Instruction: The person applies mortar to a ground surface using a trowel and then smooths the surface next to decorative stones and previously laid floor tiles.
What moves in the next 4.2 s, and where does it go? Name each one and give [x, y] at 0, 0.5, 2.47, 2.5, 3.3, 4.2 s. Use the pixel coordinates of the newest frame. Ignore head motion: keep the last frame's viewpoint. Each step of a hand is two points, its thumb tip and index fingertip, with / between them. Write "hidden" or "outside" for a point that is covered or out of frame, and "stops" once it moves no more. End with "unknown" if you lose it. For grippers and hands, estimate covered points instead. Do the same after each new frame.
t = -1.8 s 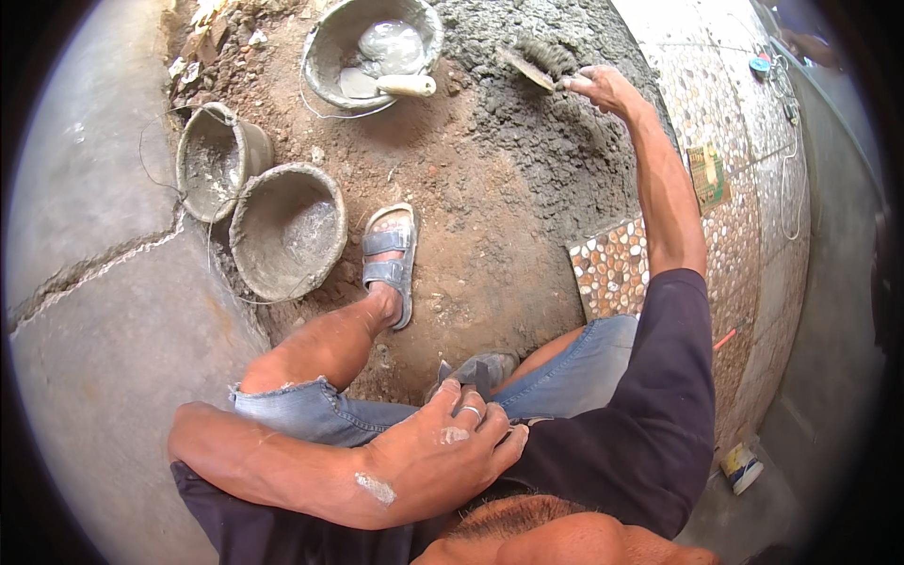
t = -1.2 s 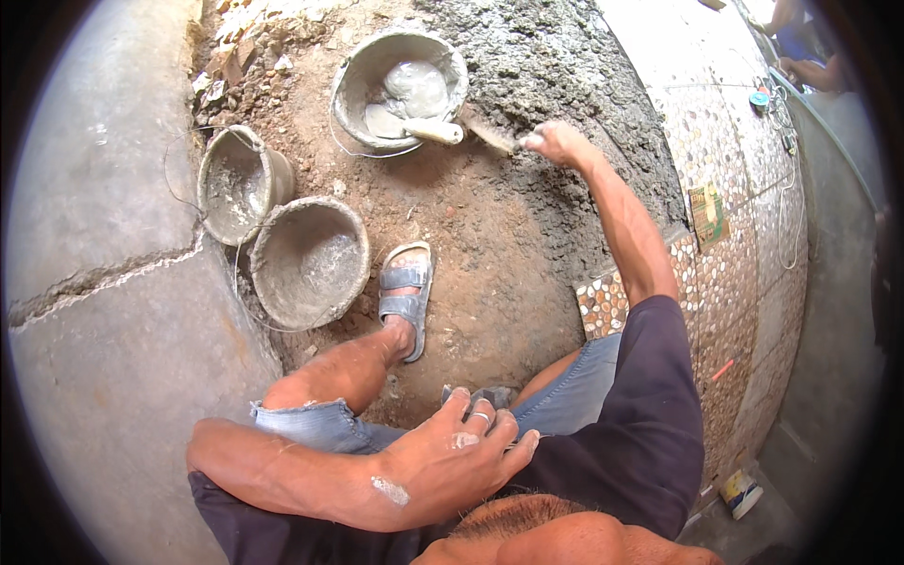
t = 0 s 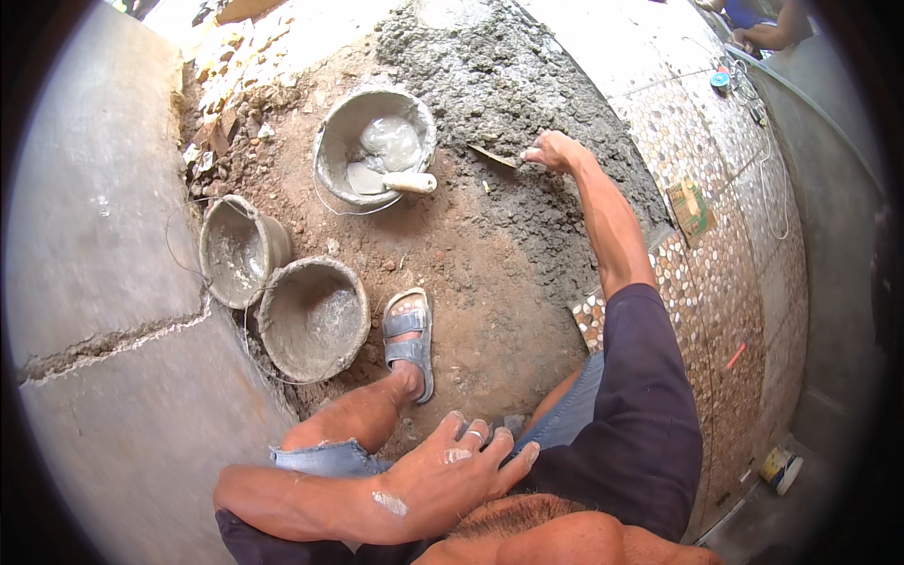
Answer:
pointed masonry trowel with wooden handle: [506, 158] [513, 133] [579, 319] [579, 324] [603, 242] [580, 278]
bucket holding cement slurry and a scraper: [376, 145] [376, 145] [314, 43] [314, 44] [314, 32] [314, 32]
left hand: [492, 480]/[528, 447] [526, 388]/[524, 351] [276, 33]/[281, 32] [275, 34]/[279, 33] [359, 211]/[362, 220] [303, 239]/[297, 249]
right hand: [528, 150]/[543, 153] [524, 152]/[540, 159] [529, 333]/[544, 364] [526, 338]/[540, 366] [578, 262]/[592, 265] [567, 295]/[574, 307]

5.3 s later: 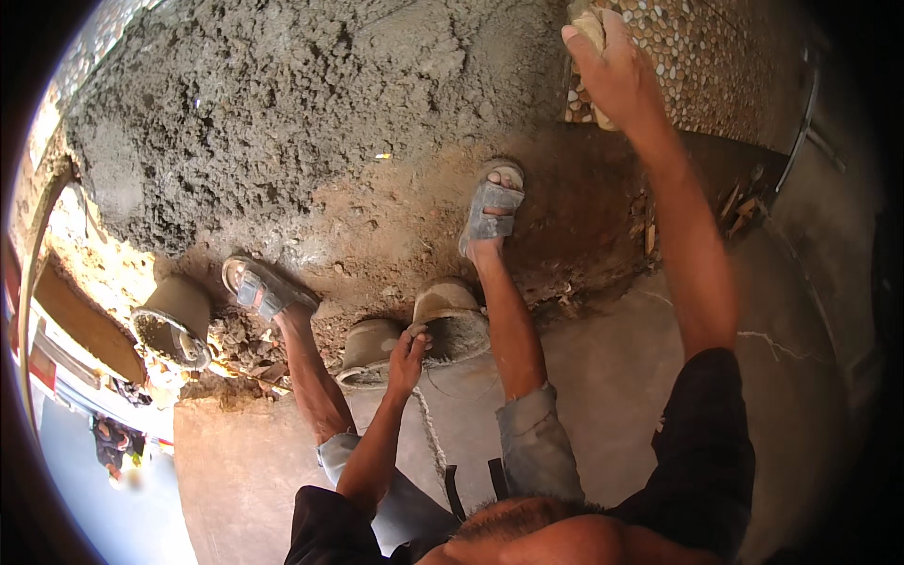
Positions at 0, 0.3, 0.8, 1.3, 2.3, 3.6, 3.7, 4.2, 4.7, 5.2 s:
pointed masonry trowel with wooden handle: [588, 28] [503, 19] outside outside [587, 40] [585, 84] [584, 87] [585, 69] [578, 77] [573, 107]
right hand: [566, 36]/[590, 19] [486, 66]/[510, 59] outside [579, 10]/[588, 23] [573, 67]/[591, 68] [559, 102]/[582, 97] [549, 114]/[569, 106] [560, 91]/[581, 85] [555, 105]/[573, 98] [550, 136]/[567, 126]

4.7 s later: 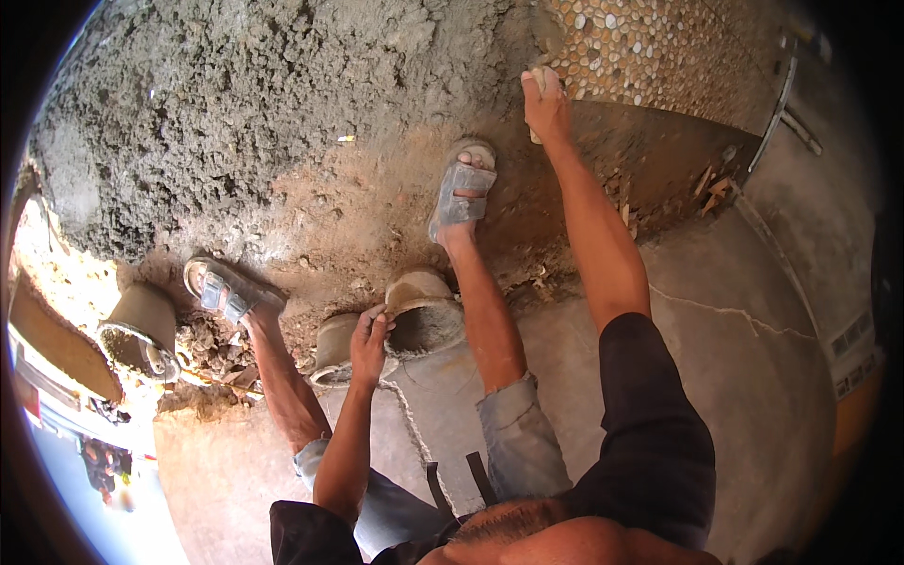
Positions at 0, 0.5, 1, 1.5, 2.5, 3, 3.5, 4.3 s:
pointed masonry trowel with wooden handle: [548, 51] [542, 81] [536, 106] [513, 110] [508, 66] [557, 1] outside outside
right hand: [524, 80]/[542, 73] [519, 111]/[536, 102] [506, 132]/[515, 128] [486, 142]/[502, 133] [495, 101]/[509, 97] [526, 13]/[543, 17] outside/[539, 1] outside

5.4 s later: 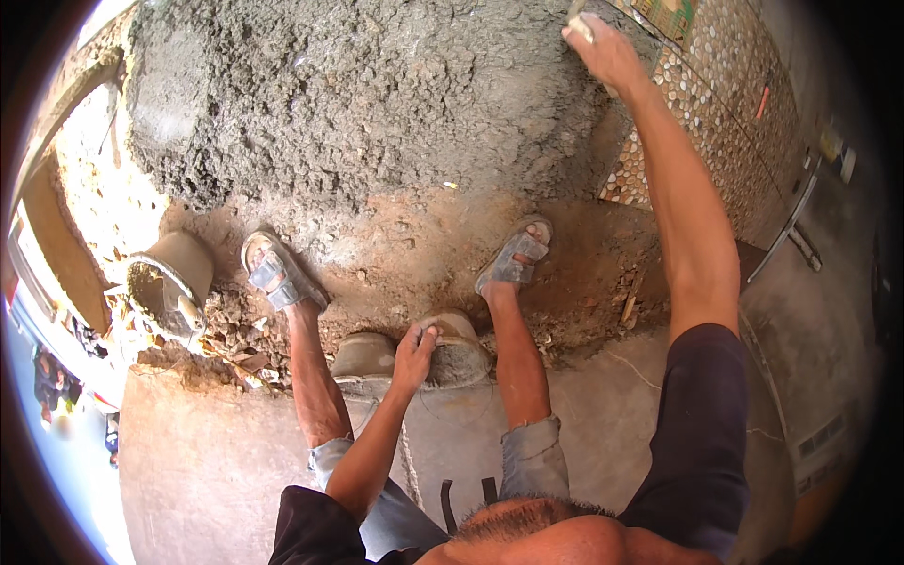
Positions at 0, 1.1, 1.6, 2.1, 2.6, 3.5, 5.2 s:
pointed masonry trowel with wooden handle: [576, 17] [646, 34] [603, 34] [678, 70] [664, 95] [668, 58] [666, 46]
right hand: [567, 28]/[575, 16] [652, 74]/[659, 60] [614, 57]/[624, 50] [678, 95]/[685, 86] [650, 104]/[646, 111] [660, 76]/[672, 79] [672, 63]/[672, 44]

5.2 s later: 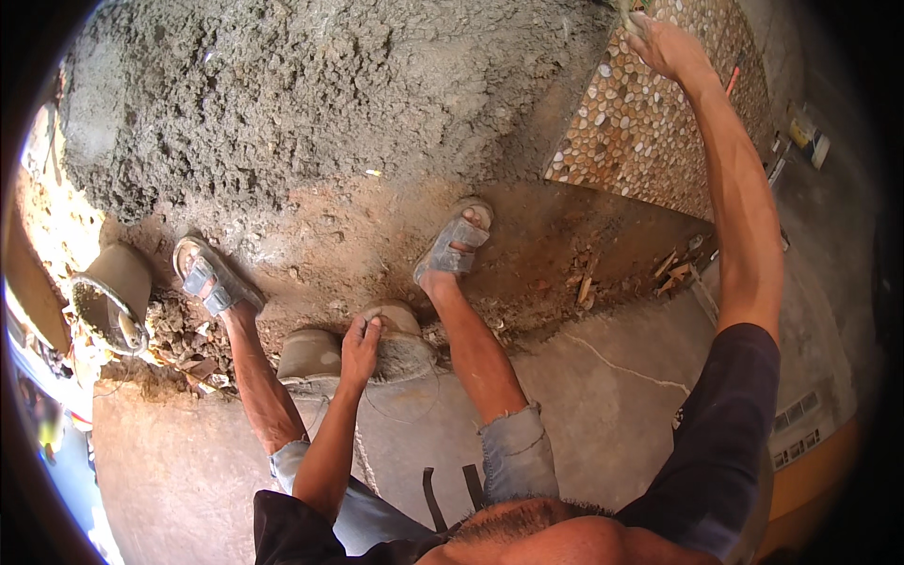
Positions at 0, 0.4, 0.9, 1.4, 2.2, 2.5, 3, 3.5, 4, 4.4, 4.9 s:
pointed masonry trowel with wooden handle: [627, 17] [645, 30] [619, 42] [632, 63] [612, 94] [591, 56] [501, 71] [440, 131] [447, 87] [250, 112] [245, 76]
left hand: [376, 320]/[379, 313] [375, 321]/[380, 314] [375, 320]/[377, 312] [375, 321]/[381, 316] [376, 320]/[382, 315] [373, 323]/[379, 318] [374, 329]/[377, 321] [367, 363]/[359, 345] [353, 375]/[343, 356] [307, 377]/[298, 354] [178, 298]/[167, 253]
right hand: [634, 35]/[635, 16] [654, 71]/[662, 56] [606, 63]/[613, 73] [621, 68]/[615, 78] [607, 105]/[602, 117] [567, 78]/[582, 80] [477, 111]/[497, 99] [380, 173]/[398, 163] [388, 125]/[415, 114] [236, 187]/[266, 151] [237, 152]/[252, 123]

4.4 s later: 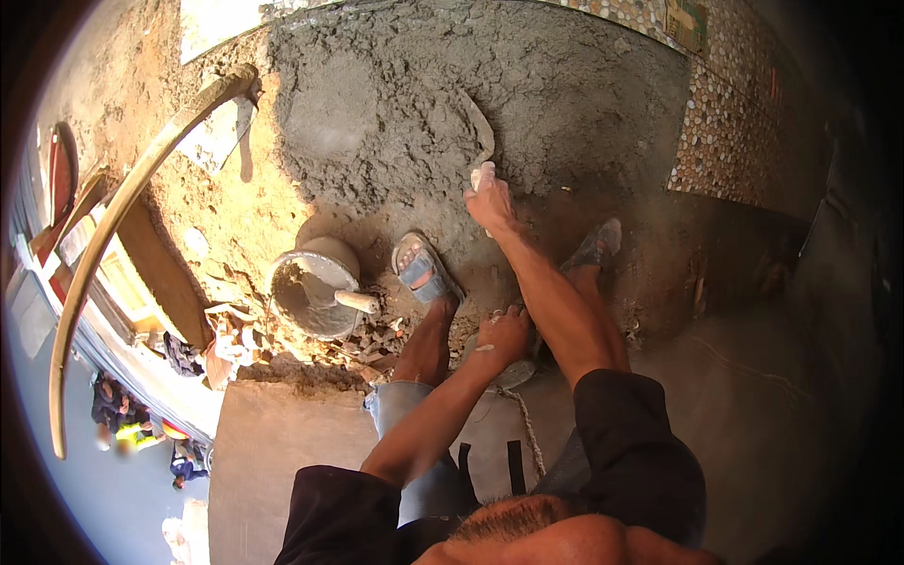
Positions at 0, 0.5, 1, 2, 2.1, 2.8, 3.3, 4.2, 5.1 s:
pointed masonry trowel with wooden handle: [480, 138] [471, 112] [502, 103] [647, 174] [628, 178] [592, 180] [585, 172] [640, 205] [670, 205]
left hand: [530, 334]/[519, 320] [533, 225]/[520, 201] [629, 150]/[631, 119] [524, 79]/[520, 64] [519, 79]/[515, 64] [594, 107]/[585, 90] [602, 118]/[593, 102] [590, 116]/[582, 103] [596, 120]/[585, 107]
right hand: [473, 192]/[492, 168] [471, 167]/[478, 148] [508, 151]/[514, 133] [645, 191]/[640, 200] [615, 210]/[623, 209] [601, 194]/[583, 207] [584, 200]/[591, 201] [646, 208]/[630, 212] [683, 209]/[669, 217]

